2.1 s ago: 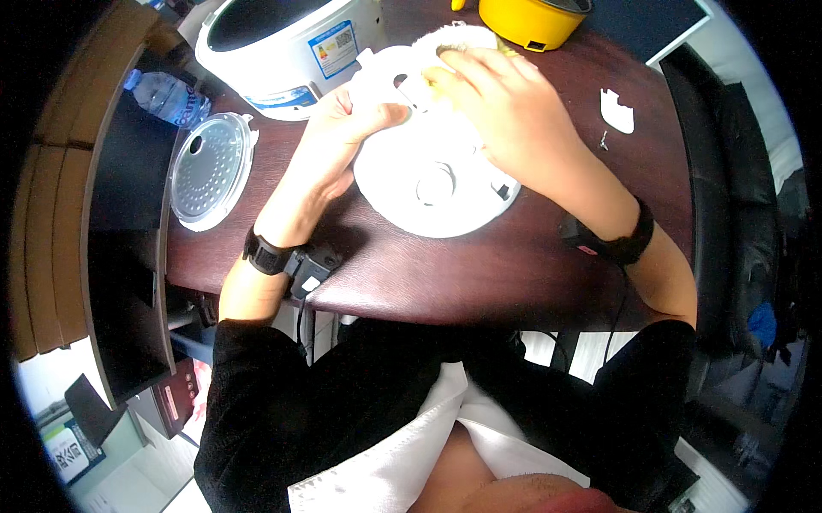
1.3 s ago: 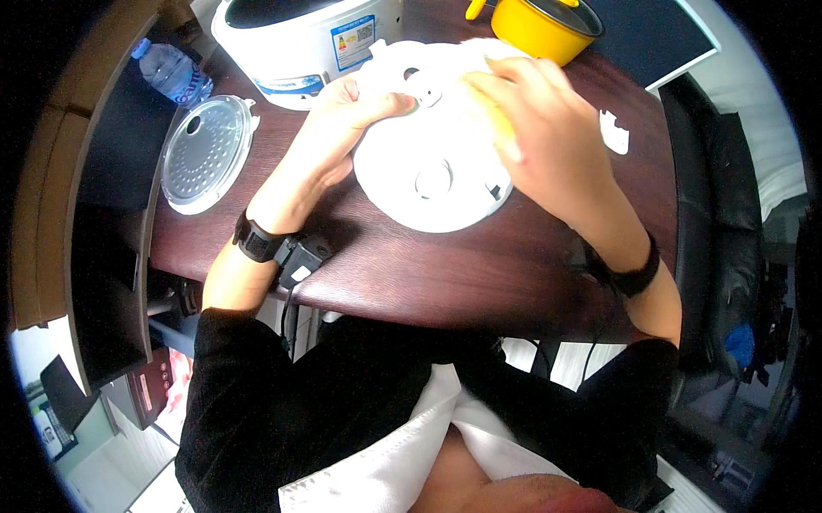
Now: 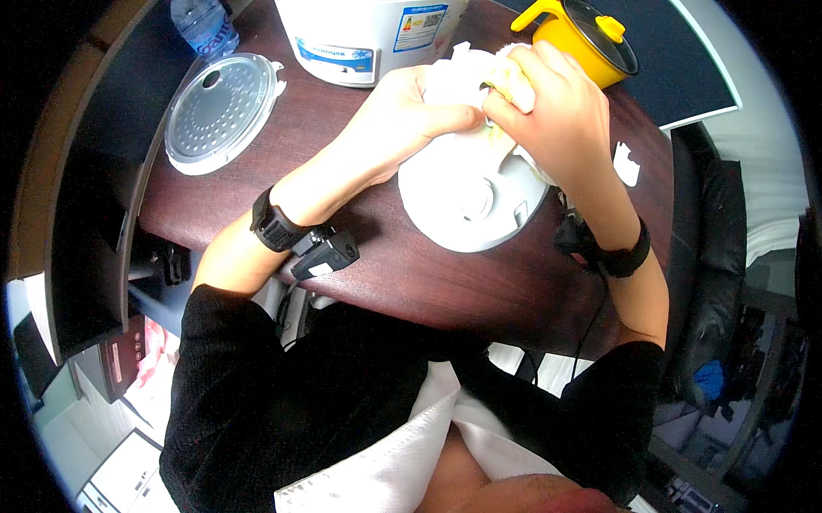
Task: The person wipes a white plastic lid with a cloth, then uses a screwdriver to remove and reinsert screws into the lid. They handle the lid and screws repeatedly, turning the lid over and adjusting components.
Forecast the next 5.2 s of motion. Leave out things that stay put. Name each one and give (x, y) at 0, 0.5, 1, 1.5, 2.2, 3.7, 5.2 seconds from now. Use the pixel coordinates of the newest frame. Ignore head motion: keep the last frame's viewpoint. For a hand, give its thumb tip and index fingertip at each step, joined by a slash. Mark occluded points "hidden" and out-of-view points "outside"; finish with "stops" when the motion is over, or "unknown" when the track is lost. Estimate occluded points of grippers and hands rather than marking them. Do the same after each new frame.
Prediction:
white and yellow-green cloth: (514, 103) (516, 112) (507, 119) (512, 119) (516, 120) (532, 99) (614, 257)
left hand: (479, 117)/(486, 95) (483, 115)/(486, 95) (482, 120)/(488, 96) (483, 122)/(486, 97) (484, 121)/(488, 97) (480, 113)/(482, 91) (436, 105)/(431, 97)
right hand: (491, 89)/(511, 73) (510, 101)/(522, 76) (488, 93)/(503, 78) (495, 101)/(507, 83) (497, 100)/(510, 79) (518, 68)/(528, 50) (627, 251)/(632, 255)

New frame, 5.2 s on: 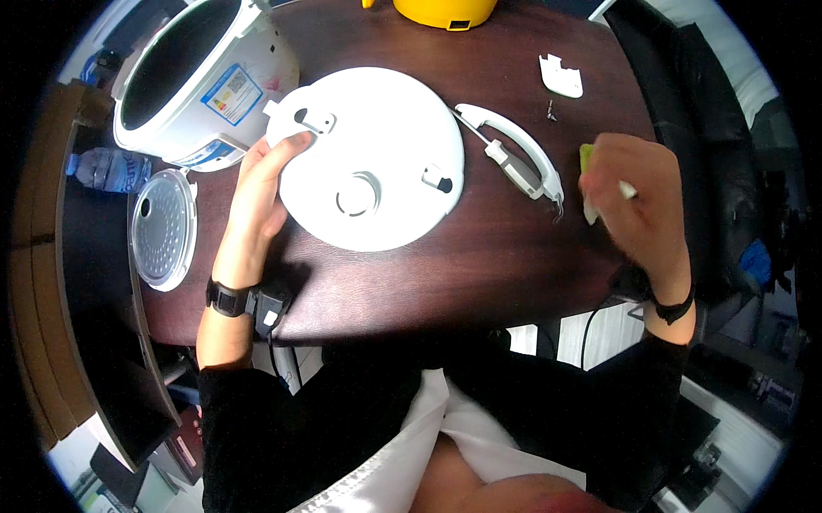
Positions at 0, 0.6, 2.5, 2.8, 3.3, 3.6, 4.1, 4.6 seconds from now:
white round plastic lid: (370, 159) (373, 158) (375, 167) (371, 167) (371, 169) (358, 164) (338, 156) (334, 153)
white curved lid handle: (520, 139) (520, 139) (443, 114) (421, 132) (409, 133) (409, 128) (401, 116) (403, 110)
left hand: (306, 138)/(312, 126) (308, 137)/(317, 122) (328, 141)/(343, 124) (328, 141)/(345, 124) (330, 141)/(346, 125) (327, 142)/(339, 116) (322, 148)/(317, 112) (318, 141)/(307, 106)
right hand: (577, 184)/(591, 184) (513, 410)/(559, 359) (454, 136)/(446, 102) (407, 149)/(417, 115) (394, 154)/(405, 120) (405, 154)/(416, 132) (401, 160)/(409, 132) (396, 152)/(401, 125)

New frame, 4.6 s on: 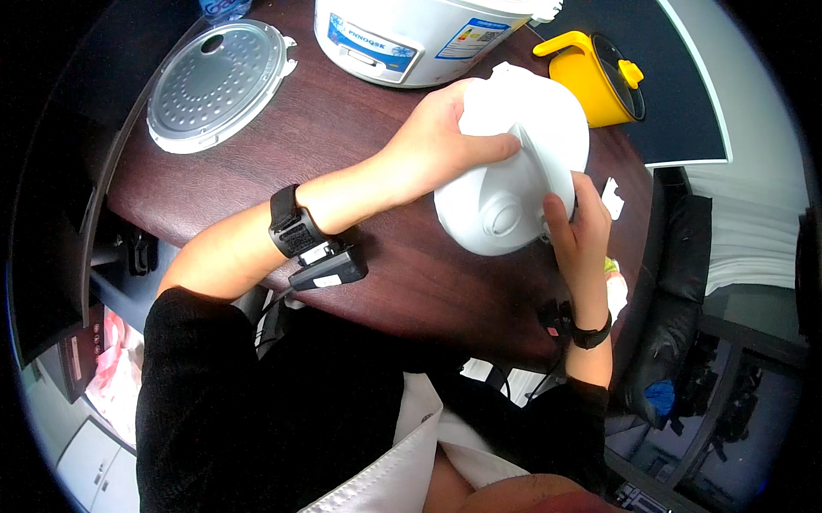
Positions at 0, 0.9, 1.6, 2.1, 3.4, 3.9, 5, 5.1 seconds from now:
white round plastic lid: (511, 162) (505, 162) (499, 168) (507, 169) (509, 166) (515, 167) (547, 150) (547, 150)
white curved lid handle: (550, 164) (519, 155) (521, 161) (542, 164) (525, 163) (527, 164) (555, 177) (554, 176)
left hand: (516, 146)/(513, 108) (485, 110)/(484, 95) (478, 120)/(476, 110) (486, 123)/(483, 109) (496, 136)/(494, 107) (504, 155)/(509, 121) (507, 192)/(514, 154) (507, 192)/(515, 155)
right hand: (542, 194)/(552, 177) (569, 196)/(546, 192) (546, 207)/(565, 180) (548, 183)/(554, 163) (540, 177)/(536, 159) (546, 173)/(538, 155) (559, 193)/(552, 207) (559, 193)/(552, 208)

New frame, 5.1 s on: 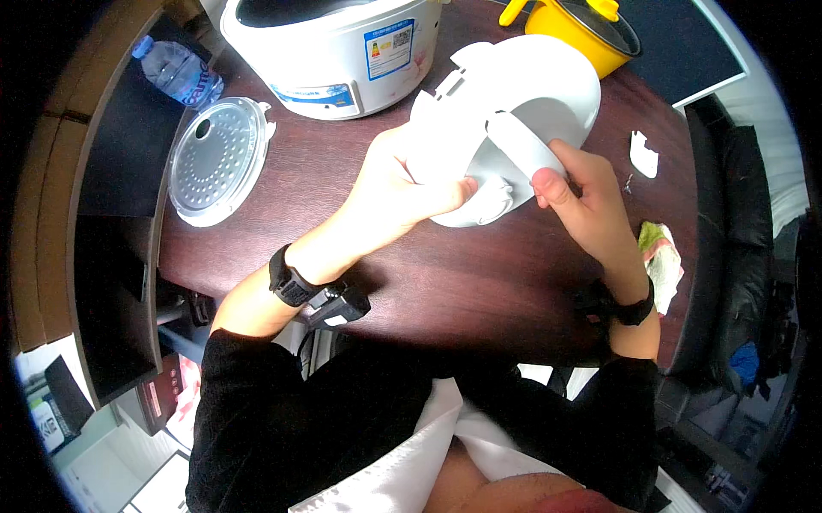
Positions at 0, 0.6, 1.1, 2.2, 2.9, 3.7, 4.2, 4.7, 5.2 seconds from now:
white round plastic lid: (505, 126) (516, 123) (511, 119) (508, 82) (519, 84) (526, 121) (527, 136) (534, 118) (512, 120)
white curved lid handle: (529, 151) (521, 174) (515, 167) (523, 119) (530, 123) (539, 160) (564, 174) (532, 220) (546, 232)
left hand: (471, 188)/(477, 144) (483, 180)/(477, 117) (477, 172)/(463, 120) (379, 109)/(377, 64) (388, 108)/(399, 72) (476, 159)/(471, 118) (460, 144)/(477, 126) (448, 161)/(454, 123) (397, 181)/(408, 129)
right hand: (532, 170)/(547, 186) (515, 197)/(533, 177) (508, 191)/(530, 166) (589, 157)/(586, 99) (600, 167)/(609, 123) (526, 191)/(542, 145) (553, 197)/(577, 177) (518, 245)/(561, 204) (526, 254)/(571, 216)

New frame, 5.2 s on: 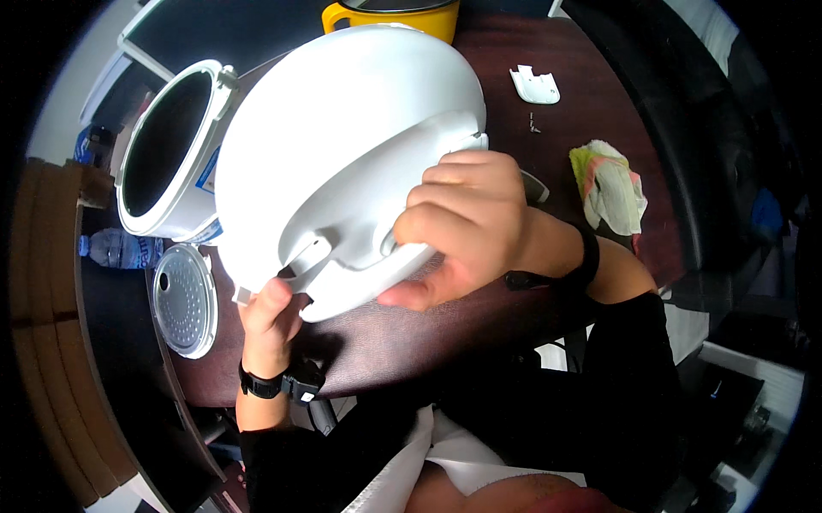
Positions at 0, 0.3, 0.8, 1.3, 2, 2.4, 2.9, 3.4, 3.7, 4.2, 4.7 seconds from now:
white round plastic lid: (349, 160) (327, 161) (304, 161) (313, 162) (329, 164) (354, 167) (355, 170) (366, 157) (376, 156) (365, 140) (373, 152)
white curved lid handle: (392, 265) (413, 294) (439, 288) (394, 259) (391, 206) (357, 188) (357, 204) (412, 213) (421, 211) (399, 196) (396, 193)
left hand: (269, 285)/(278, 224) (241, 307)/(260, 251) (258, 314)/(259, 255) (282, 316)/(265, 261) (225, 273)/(248, 208) (192, 251)/(236, 191) (219, 251)/(253, 208) (303, 260)/(293, 203) (314, 255)/(304, 198) (319, 229)/(296, 186) (314, 218)/(303, 182)
right hand: (379, 299)/(417, 231) (393, 340)/(429, 267) (425, 346)/(442, 253) (392, 280)/(421, 230) (429, 139)/(431, 104) (474, 122)/(432, 95) (465, 166)/(424, 107) (521, 159)/(469, 89) (525, 174)/(472, 91) (482, 157)/(453, 75) (479, 163)/(458, 90)

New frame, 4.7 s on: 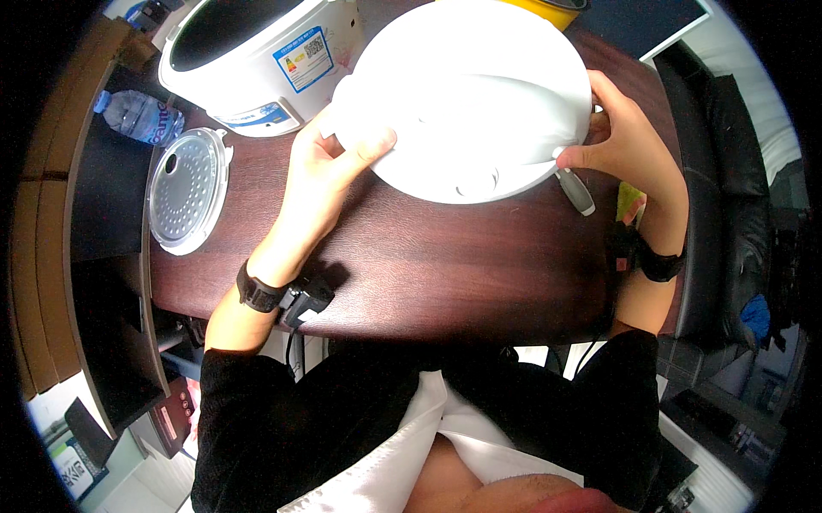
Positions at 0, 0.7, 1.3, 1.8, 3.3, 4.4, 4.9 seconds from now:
white round plastic lid: (467, 103) (473, 90) (472, 170) (451, 169) (446, 169) (445, 165) (440, 168)
left hand: (390, 138)/(382, 101) (400, 155)/(385, 104) (384, 177)/(381, 145) (364, 150)/(382, 115) (361, 119)/(361, 108) (371, 137)/(378, 126) (367, 139)/(380, 118)
right hand: (554, 156)/(559, 86) (565, 133)/(573, 80) (570, 214)/(578, 198) (533, 245)/(541, 231) (566, 205)/(586, 196) (615, 223)/(633, 193) (635, 195)/(631, 162)

